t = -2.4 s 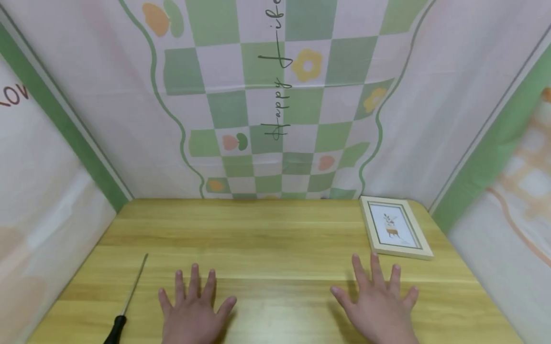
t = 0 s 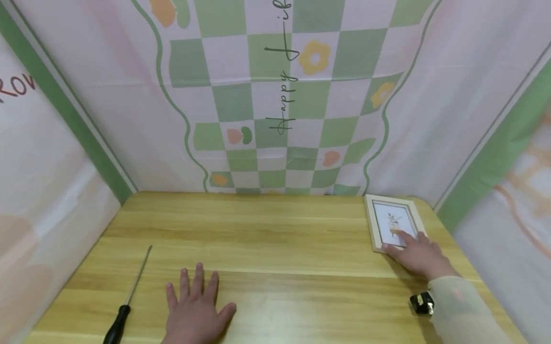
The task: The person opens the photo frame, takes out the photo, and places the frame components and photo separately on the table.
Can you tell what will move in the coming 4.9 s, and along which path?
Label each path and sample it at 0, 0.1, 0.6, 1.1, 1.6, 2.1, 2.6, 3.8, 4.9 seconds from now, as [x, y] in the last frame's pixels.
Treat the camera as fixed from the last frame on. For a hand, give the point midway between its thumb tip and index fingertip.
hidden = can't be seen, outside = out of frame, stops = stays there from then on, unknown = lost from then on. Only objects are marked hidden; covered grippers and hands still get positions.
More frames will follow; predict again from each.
light wooden photo frame: [396, 224] [396, 224] [384, 226] [361, 229] [341, 232] [322, 237] [306, 241] [280, 235] [272, 235]
right hand: [403, 236] [402, 238] [390, 240] [371, 242] [350, 248] [334, 254] [319, 260] [310, 254] [303, 256]

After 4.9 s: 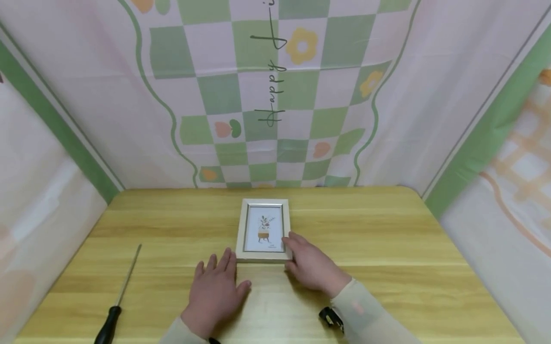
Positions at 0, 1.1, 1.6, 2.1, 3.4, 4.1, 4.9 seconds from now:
black-handled screwdriver: [121, 297] [121, 297] [136, 293] [149, 289] [265, 274] [277, 272] [329, 275]
right hand: [296, 249] [371, 247] [385, 244] [382, 246] [323, 259] [300, 307] [346, 298]

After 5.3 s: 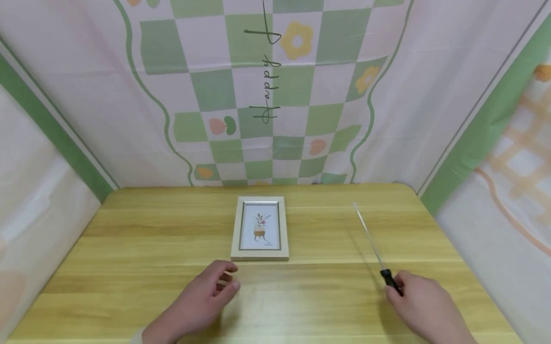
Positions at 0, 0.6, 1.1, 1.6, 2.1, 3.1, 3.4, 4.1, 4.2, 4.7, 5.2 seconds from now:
light wooden photo frame: [260, 227] [260, 227] [260, 227] [260, 227] [260, 227] [259, 226] [259, 227] [263, 241] stops
black-handled screwdriver: [382, 267] [392, 283] [393, 286] [386, 280] stops
left hand: [251, 275] [227, 277] [229, 277] [233, 269] [251, 255] [259, 250] [260, 253] [259, 264] [256, 258] [255, 265] [262, 251]
right hand: [401, 293] [415, 305] [413, 305] [391, 278] [329, 250] [295, 249] [294, 257] [306, 272] [305, 269] [299, 262] [303, 237]

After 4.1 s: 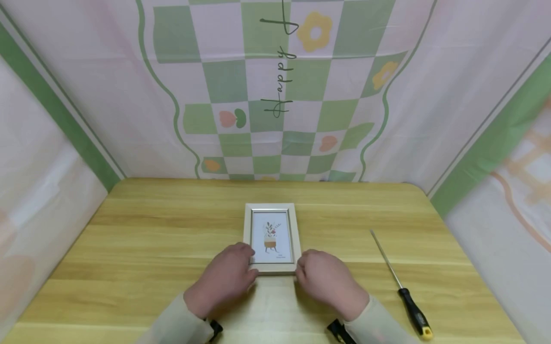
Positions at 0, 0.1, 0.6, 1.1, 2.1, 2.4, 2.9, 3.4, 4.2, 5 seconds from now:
left hand: [265, 261] [262, 255] [262, 261] [268, 248] [259, 231] [259, 233] [259, 233] [261, 233] [262, 234] [264, 243]
right hand: [313, 271] [313, 268] [306, 261] [310, 235] [307, 237] [305, 235] [307, 230] [308, 229] [310, 225] [306, 220]

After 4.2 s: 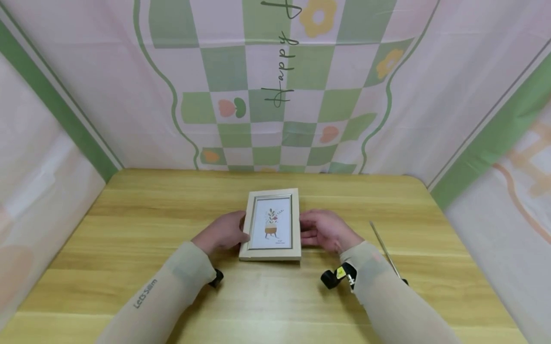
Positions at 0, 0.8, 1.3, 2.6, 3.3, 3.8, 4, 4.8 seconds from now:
light wooden photo frame: [272, 225] [273, 223] [274, 223] [266, 227] [260, 222] [256, 219] [256, 220] [250, 222]
left hand: [262, 227] [264, 235] [268, 239] [292, 198] [280, 192] [273, 190] [272, 191] [261, 193]
right hand: [310, 218] [306, 213] [302, 209] [294, 216] [267, 251] [263, 236] [262, 237] [282, 239]

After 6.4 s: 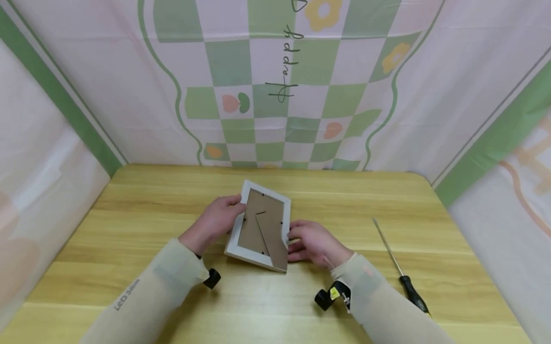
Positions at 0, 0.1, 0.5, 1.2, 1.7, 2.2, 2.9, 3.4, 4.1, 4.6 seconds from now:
light wooden photo frame: [262, 225] [262, 226] [266, 231] [269, 233] [270, 235] [273, 231] stops
left hand: [256, 200] [256, 202] [258, 211] [258, 218] [256, 223] [260, 220] [260, 220] [261, 242] stops
right hand: [296, 232] [297, 232] [301, 231] [304, 232] [307, 235] [310, 234] [310, 232] [310, 232] [329, 238] [412, 257]

